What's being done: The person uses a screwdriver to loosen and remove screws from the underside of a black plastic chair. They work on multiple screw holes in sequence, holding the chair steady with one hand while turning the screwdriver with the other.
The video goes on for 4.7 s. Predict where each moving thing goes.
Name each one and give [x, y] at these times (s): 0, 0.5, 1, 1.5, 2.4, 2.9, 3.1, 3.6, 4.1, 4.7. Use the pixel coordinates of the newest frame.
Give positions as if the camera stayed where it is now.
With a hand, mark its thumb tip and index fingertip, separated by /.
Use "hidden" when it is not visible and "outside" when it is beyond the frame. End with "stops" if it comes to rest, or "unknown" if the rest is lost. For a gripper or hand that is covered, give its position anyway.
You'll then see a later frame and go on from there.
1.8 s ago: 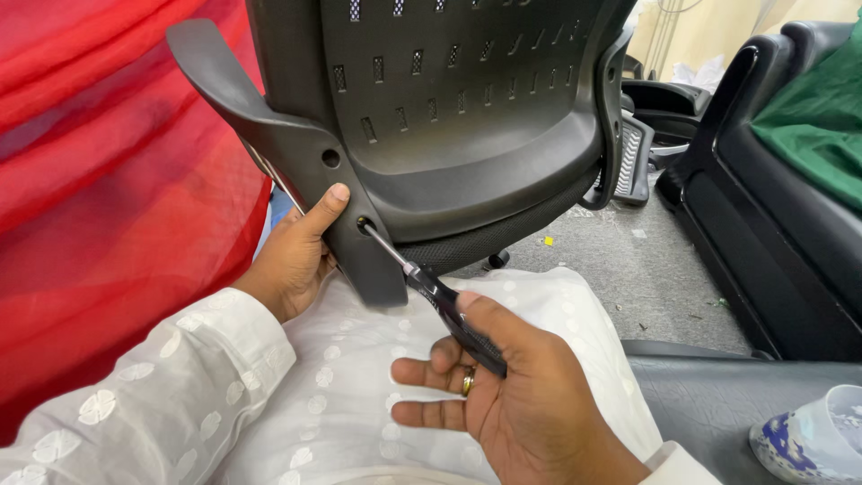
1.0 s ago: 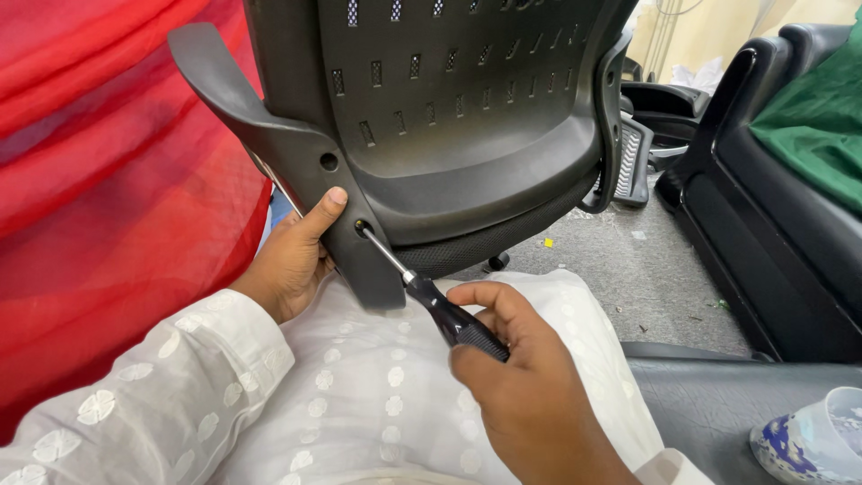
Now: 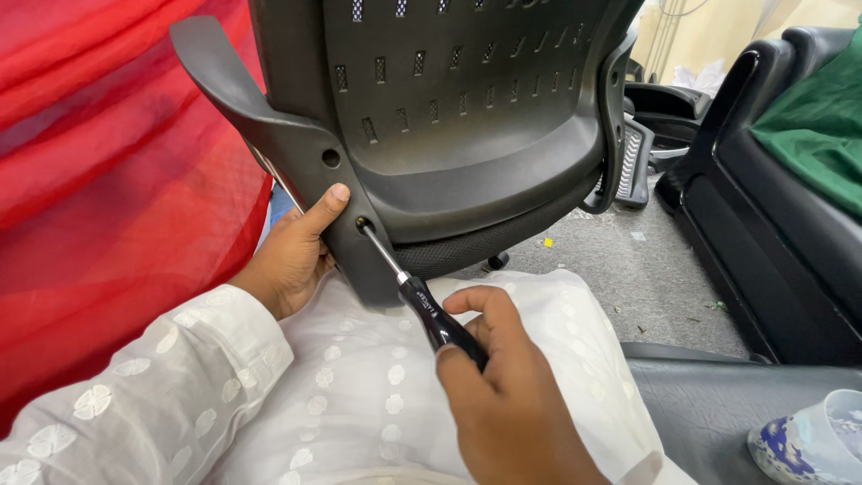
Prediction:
black-handled screwdriver: [424, 302] [433, 294] [430, 300] [435, 296] [435, 287] [429, 295] [429, 300] [441, 294] [430, 294] [430, 296]
right hand: [447, 364]/[451, 321] [477, 300]/[436, 317] [464, 377]/[468, 338] [470, 287]/[418, 307] [480, 287]/[442, 319] [469, 348]/[451, 294] [460, 374]/[466, 342] [490, 302]/[442, 322] [442, 313]/[452, 296] [458, 314]/[449, 335]

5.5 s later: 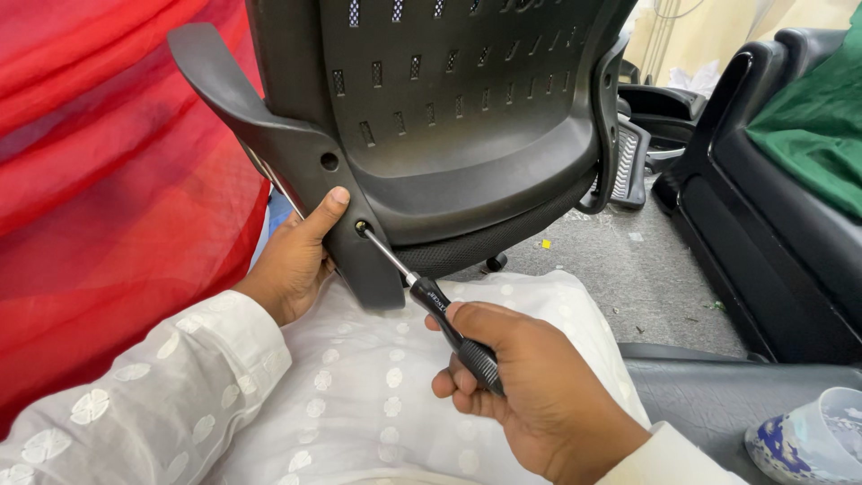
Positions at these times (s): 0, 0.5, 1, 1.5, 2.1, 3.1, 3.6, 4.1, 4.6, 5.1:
black-handled screwdriver: [431, 299] [432, 307] [437, 295] [440, 304] [448, 296] [443, 306] [423, 297] [430, 306] stops
right hand: [463, 305]/[442, 327] [467, 310]/[440, 351] [448, 319]/[465, 309] [474, 295]/[418, 328] [466, 338]/[487, 318] [493, 327]/[468, 345] [431, 324]/[454, 320] [467, 312]/[437, 338] [472, 316]/[445, 337] [472, 317]/[443, 336]

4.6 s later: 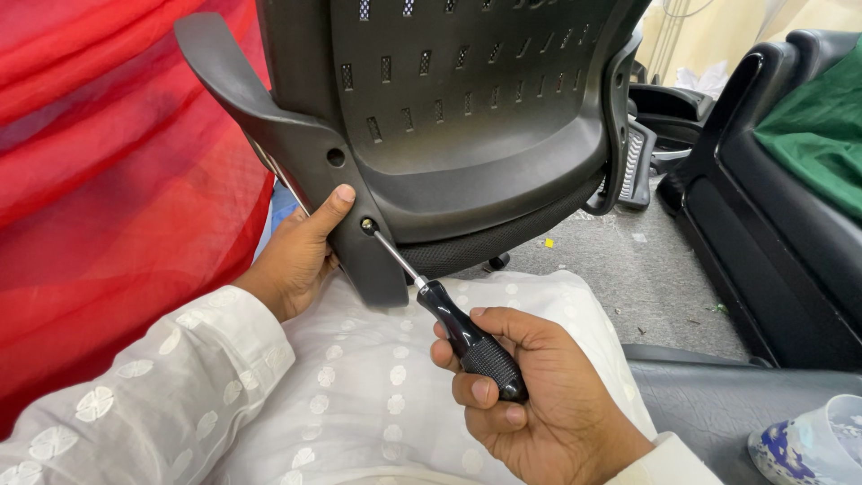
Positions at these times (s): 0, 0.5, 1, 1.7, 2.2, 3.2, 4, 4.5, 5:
black-handled screwdriver: [440, 304] [440, 305] [439, 304] [446, 302] [453, 287] [449, 287] [456, 282] [449, 305] [454, 305]
right hand: [480, 317]/[453, 337] [481, 317]/[450, 336] [478, 314]/[455, 336] [471, 321]/[462, 326] [466, 311]/[476, 302] [467, 322]/[478, 313] [483, 305]/[500, 301] [471, 312]/[466, 331] [480, 300]/[463, 325]

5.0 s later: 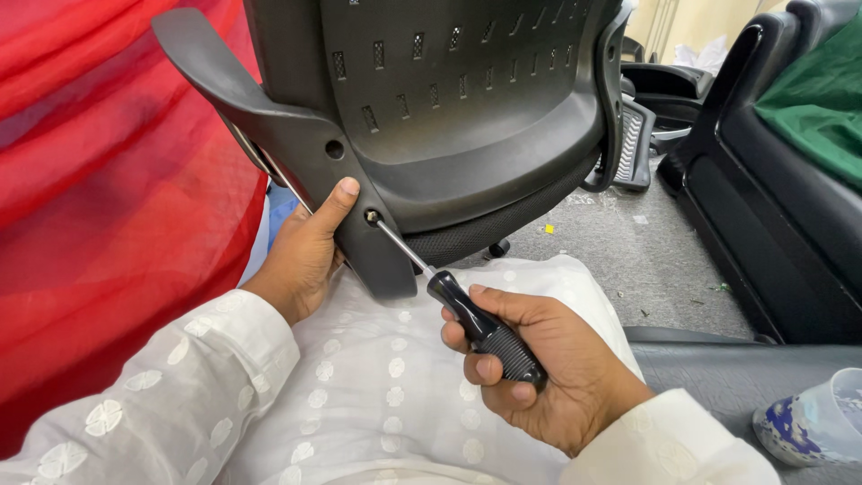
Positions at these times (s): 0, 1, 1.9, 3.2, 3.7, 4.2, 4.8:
black-handled screwdriver: [451, 295] [451, 294] [438, 268] [446, 284] [447, 283] [442, 301] [445, 294]
right hand: [478, 289]/[461, 315] [462, 301]/[465, 313] [461, 307]/[473, 281] [479, 303]/[486, 283] [474, 307]/[478, 291] [476, 326]/[451, 311] [500, 319]/[455, 350]

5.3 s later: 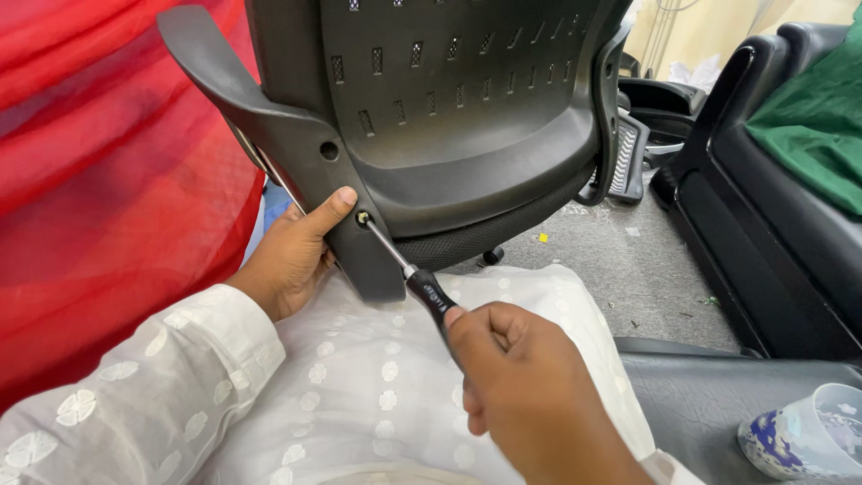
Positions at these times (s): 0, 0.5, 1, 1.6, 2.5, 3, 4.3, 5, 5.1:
black-handled screwdriver: [428, 292] [431, 285] [446, 278] [435, 291] [443, 290] [449, 269] [461, 307] [370, 235] [369, 233]
left hand: [347, 192]/[353, 194] [345, 192]/[355, 198] [355, 200]/[352, 193] [352, 199]/[347, 195] [359, 209]/[357, 197] [360, 219]/[357, 200] [369, 209]/[367, 203] [354, 205]/[359, 203] [354, 205]/[359, 203]
right hand: [459, 325]/[459, 369] [459, 338]/[465, 292] [523, 295]/[488, 303] [456, 344]/[467, 294] [504, 309]/[464, 332] [497, 302]/[489, 296] [484, 357]/[494, 347] [361, 245]/[369, 227] [360, 237]/[369, 223]

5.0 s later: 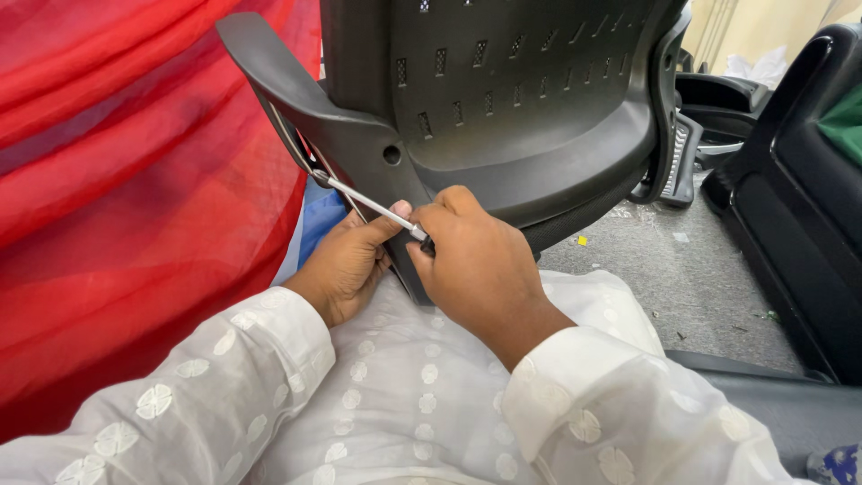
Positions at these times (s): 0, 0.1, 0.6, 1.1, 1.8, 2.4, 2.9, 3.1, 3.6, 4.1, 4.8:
black-handled screwdriver: [422, 237] [420, 234] [420, 219] [422, 220] [427, 223] [421, 217] [480, 285] [505, 312] [491, 319] [489, 315] [507, 278]
left hand: [403, 205]/[407, 203] [403, 205]/[407, 203] [402, 205]/[406, 202] [402, 204]/[408, 196] [407, 177]/[419, 197] [403, 183]/[414, 194] [410, 189]/[410, 184] [404, 189]/[404, 175] [405, 189]/[409, 185] stops
right hand: [412, 247]/[420, 228] [411, 239]/[420, 224] [427, 228]/[422, 214] [426, 231]/[426, 215] [427, 233]/[421, 206] [428, 226]/[406, 198] [468, 312]/[469, 286] [520, 319]/[511, 296] [505, 355]/[491, 325] [524, 326]/[494, 314] [541, 308]/[514, 274]

